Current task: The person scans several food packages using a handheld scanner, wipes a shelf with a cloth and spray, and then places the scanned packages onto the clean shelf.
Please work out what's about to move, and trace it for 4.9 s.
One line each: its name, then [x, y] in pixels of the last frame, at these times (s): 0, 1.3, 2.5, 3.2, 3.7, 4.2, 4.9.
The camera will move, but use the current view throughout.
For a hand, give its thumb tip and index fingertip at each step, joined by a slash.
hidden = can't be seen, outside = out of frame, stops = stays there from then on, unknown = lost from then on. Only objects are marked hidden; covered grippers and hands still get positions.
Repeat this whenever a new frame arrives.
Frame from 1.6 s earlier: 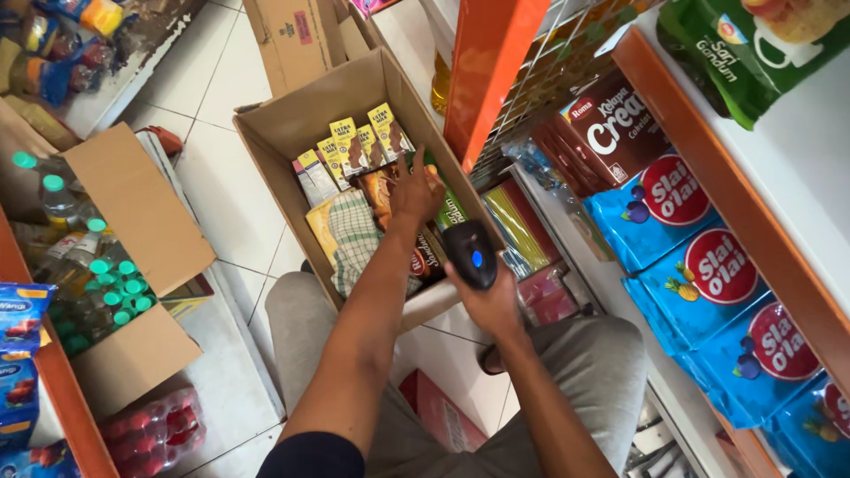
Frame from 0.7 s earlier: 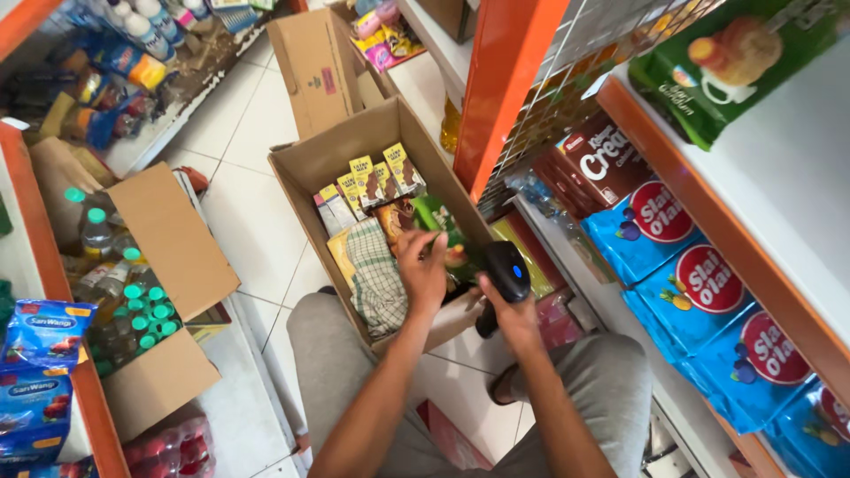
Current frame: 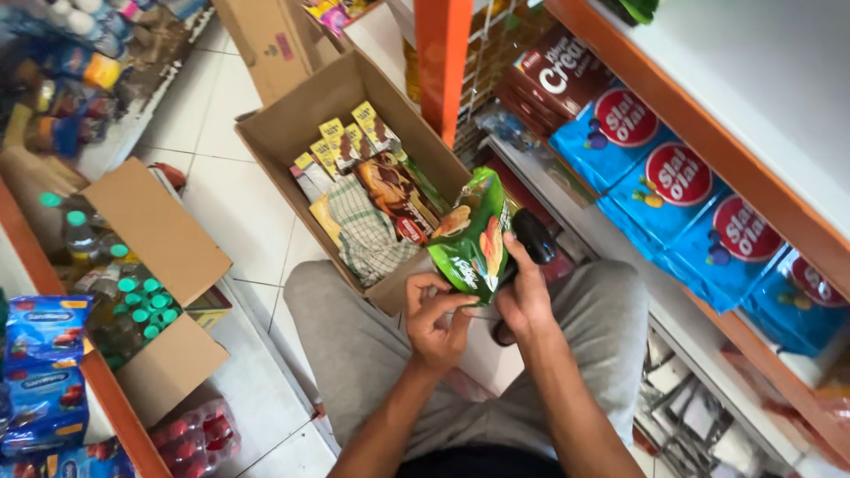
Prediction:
black handheld barcode scanner: [531, 239] [518, 254] [552, 248] [482, 294] [486, 295] [562, 245] [743, 171]
green Sari Gandum biscuit pack: [474, 239] [456, 281] [435, 229] [426, 220] [423, 221] [476, 264] [692, 142]
left hand: [475, 305]/[473, 298] [434, 253]/[462, 245] [428, 258]/[440, 226] [435, 245]/[435, 219] [436, 246]/[427, 223] [456, 267]/[464, 232] [533, 210]/[550, 143]
right hand: [509, 238]/[496, 228] [490, 273]/[490, 256] [513, 255]/[551, 238] [453, 310]/[464, 309] [458, 312]/[462, 311] [531, 261]/[538, 235] [663, 178]/[706, 127]

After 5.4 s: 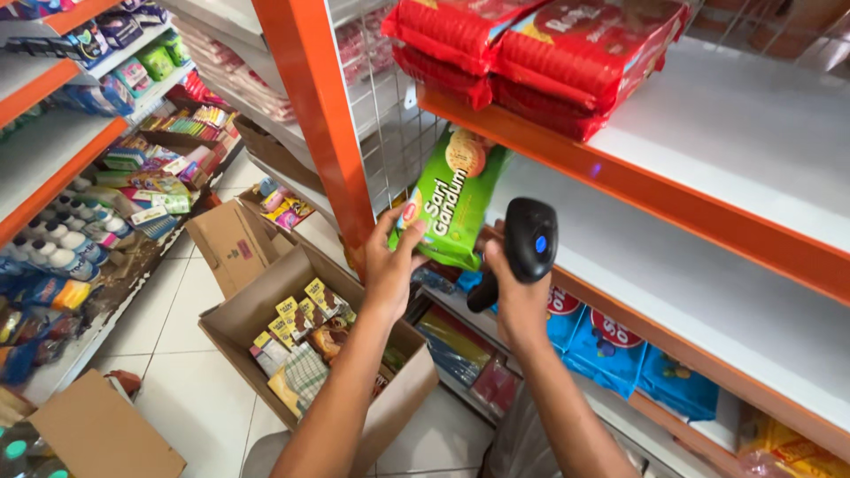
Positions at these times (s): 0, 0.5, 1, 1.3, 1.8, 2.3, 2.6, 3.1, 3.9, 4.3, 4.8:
black handheld barcode scanner: [527, 242] [491, 249] [482, 241] [500, 273] [431, 378] [434, 405] [444, 411] [405, 401] [301, 329] [408, 358] [414, 382]
green Sari Gandum biscuit pack: [453, 195] [458, 183] [465, 171] [396, 236] stops
green and white checked cloth: [305, 374] [305, 374] [305, 374] [323, 377] [340, 380] [381, 380] [367, 396] [313, 420] [221, 367] [258, 348] [258, 348]
brown Roma Sandwichi chocolate pack: [333, 343] [333, 343] [333, 343] [333, 343] [333, 343] [333, 343] [333, 343] [333, 343] [333, 343] [333, 343] [321, 359]
left hand: [420, 224]/[416, 206] [428, 185]/[425, 182] [433, 183]/[426, 175] [405, 223]/[393, 198] [366, 414]/[360, 388] [380, 422]/[373, 408] [369, 435]/[361, 424] [316, 430]/[296, 429] [254, 395]/[224, 385] [360, 390]/[351, 376] [377, 389]/[364, 377]
right hand: [488, 250]/[504, 225] [453, 263]/[462, 259] [450, 256]/[468, 239] [459, 277]/[476, 265] [407, 396]/[409, 383] [410, 424]/[415, 413] [417, 432]/[426, 415] [378, 433]/[392, 418] [290, 355]/[303, 325] [390, 376]/[396, 373] [395, 405]/[406, 397]

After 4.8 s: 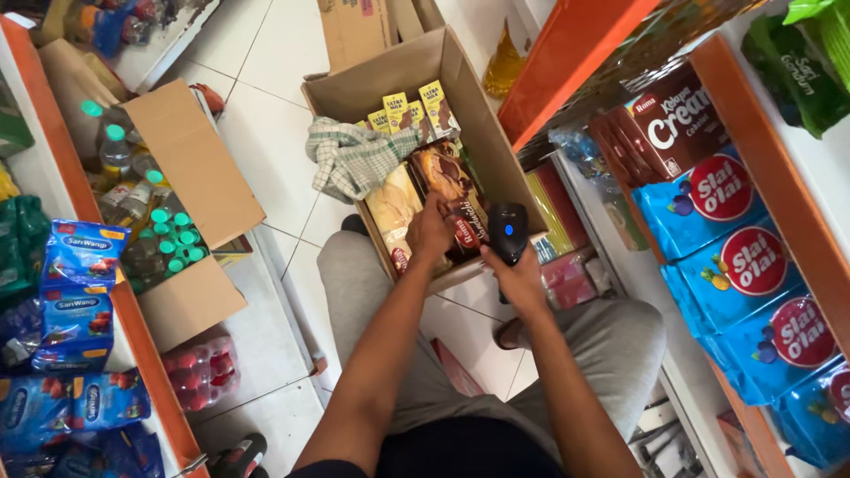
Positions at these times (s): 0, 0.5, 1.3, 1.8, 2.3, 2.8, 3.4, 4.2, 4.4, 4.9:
black handheld barcode scanner: [507, 232] [540, 231] [524, 254] [548, 264] [498, 278] [522, 283] [649, 255] [812, 337] [808, 341] outside
brown Roma Sandwichi chocolate pack: [452, 195] [443, 196] [475, 248] [486, 259] [481, 221] [492, 222] [598, 257] [786, 238] [797, 234] outside
left hand: [454, 220]/[443, 204] [421, 206]/[418, 202] [467, 264]/[461, 233] [470, 254]/[471, 245] [467, 245]/[469, 226] [487, 244]/[508, 244] [578, 270]/[578, 224] [653, 304]/[657, 227] [666, 302]/[675, 223] outside
right hand: [481, 249]/[493, 244] [514, 241]/[516, 234] [491, 273]/[501, 264] [516, 276]/[533, 265] [469, 301]/[475, 298] [493, 297]/[491, 282] [615, 282]/[609, 245] [727, 328]/[777, 273] [718, 325]/[775, 280] outside

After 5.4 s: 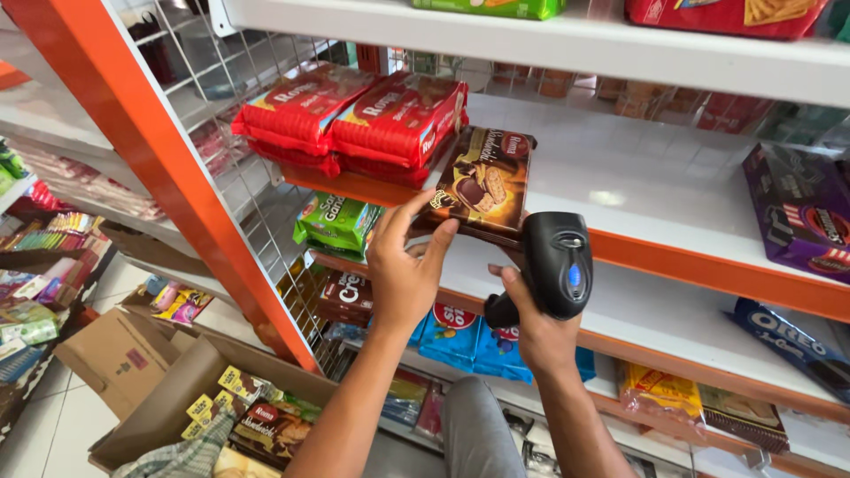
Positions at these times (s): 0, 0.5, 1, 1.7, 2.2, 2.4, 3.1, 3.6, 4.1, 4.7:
black handheld barcode scanner: [554, 266] [533, 264] [414, 360] [340, 458] [347, 462] [347, 459] [353, 458] [372, 410] [396, 392] [422, 387]
brown Roma Sandwichi chocolate pack: [481, 183] [486, 156] stops
brown Roma Sandwichi chocolate pack: [272, 433] [272, 433] [272, 433] [272, 433] [272, 433] [263, 424] [270, 413] [231, 409] [294, 400] [331, 385]
left hand: [452, 222]/[430, 190] [444, 231]/[433, 184] [373, 361]/[375, 349] [321, 463]/[306, 437] [317, 453]/[320, 445] [326, 445]/[314, 439] [346, 432]/[355, 405] [287, 442]/[299, 409] outside/[348, 445] [366, 417]/[358, 405]
right hand: [506, 275]/[529, 232] [489, 267]/[495, 267] [383, 377]/[392, 362] [341, 473]/[332, 440] [356, 475]/[335, 437] [353, 471]/[337, 432] [351, 473]/[340, 438] [355, 435]/[363, 430] [375, 419]/[381, 406] [408, 416]/[414, 403]

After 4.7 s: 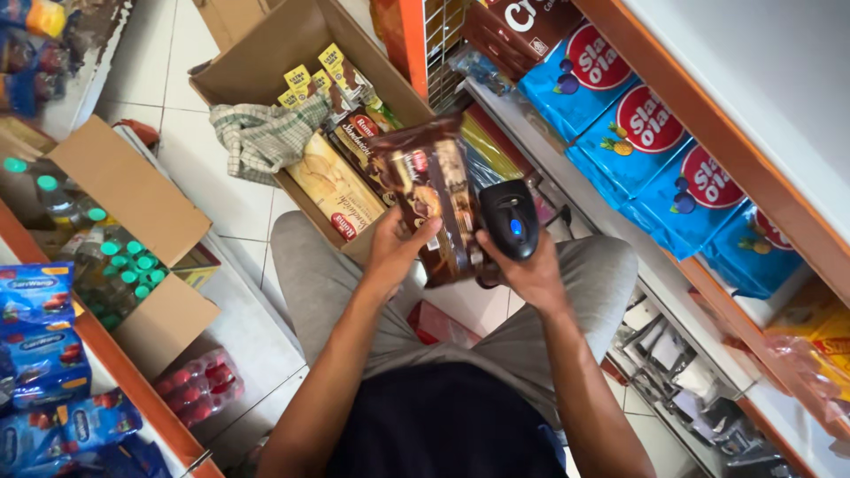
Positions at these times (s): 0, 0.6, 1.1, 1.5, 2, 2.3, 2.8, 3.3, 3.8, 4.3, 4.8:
black handheld barcode scanner: [509, 220] [468, 250] [499, 243] [557, 205] [798, 195] outside outside outside outside [554, 180] [413, 213]
brown Roma Sandwichi chocolate pack: [433, 202] [424, 176] [418, 196] [487, 238] [627, 154] outside outside outside outside outside hidden
left hand: [437, 223]/[431, 206] [414, 193]/[434, 179] [431, 211]/[429, 185] [478, 261]/[480, 235] [545, 314]/[576, 296] [664, 264]/[764, 288] outside outside outside [489, 175]/[492, 170] [394, 212]/[394, 217]
right hand: [481, 242]/[492, 231] [442, 277]/[449, 273] [468, 257]/[465, 252] [516, 232]/[531, 197] [688, 196]/[737, 135] outside outside outside outside [516, 187]/[523, 174] [411, 227]/[416, 194]

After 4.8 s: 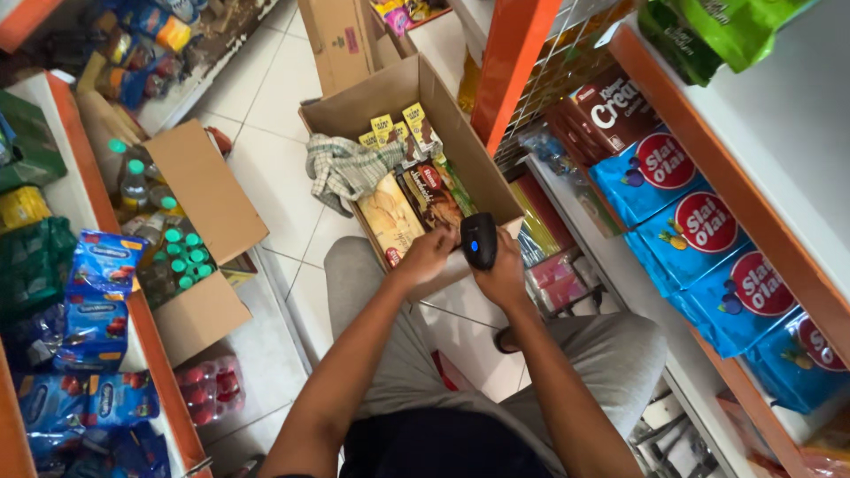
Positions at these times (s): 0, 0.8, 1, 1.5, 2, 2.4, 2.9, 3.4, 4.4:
black handheld barcode scanner: [478, 242] [486, 243] [486, 243] [540, 248] [629, 283] [630, 286] [624, 281] [584, 285] [660, 275]
yellow Roma Sandwichi pack: [392, 220] [392, 220] [388, 212] [501, 224] [602, 269] [593, 278] [585, 279] [566, 229] [635, 284]
left hand: [454, 237]/[451, 242] [459, 247]/[447, 241] [459, 237]/[442, 239] [441, 264]/[481, 271] [564, 281]/[534, 213] [568, 285]/[558, 248] [561, 277]/[558, 262] [520, 222]/[538, 218] [576, 336]/[606, 299]
right hand: [473, 253]/[486, 225] [468, 253]/[488, 232] [468, 254]/[488, 233] [525, 255]/[516, 237] [579, 292]/[598, 264] [586, 293]/[605, 272] [583, 287]/[594, 283] [552, 291]/[552, 286] [625, 290]/[636, 261]

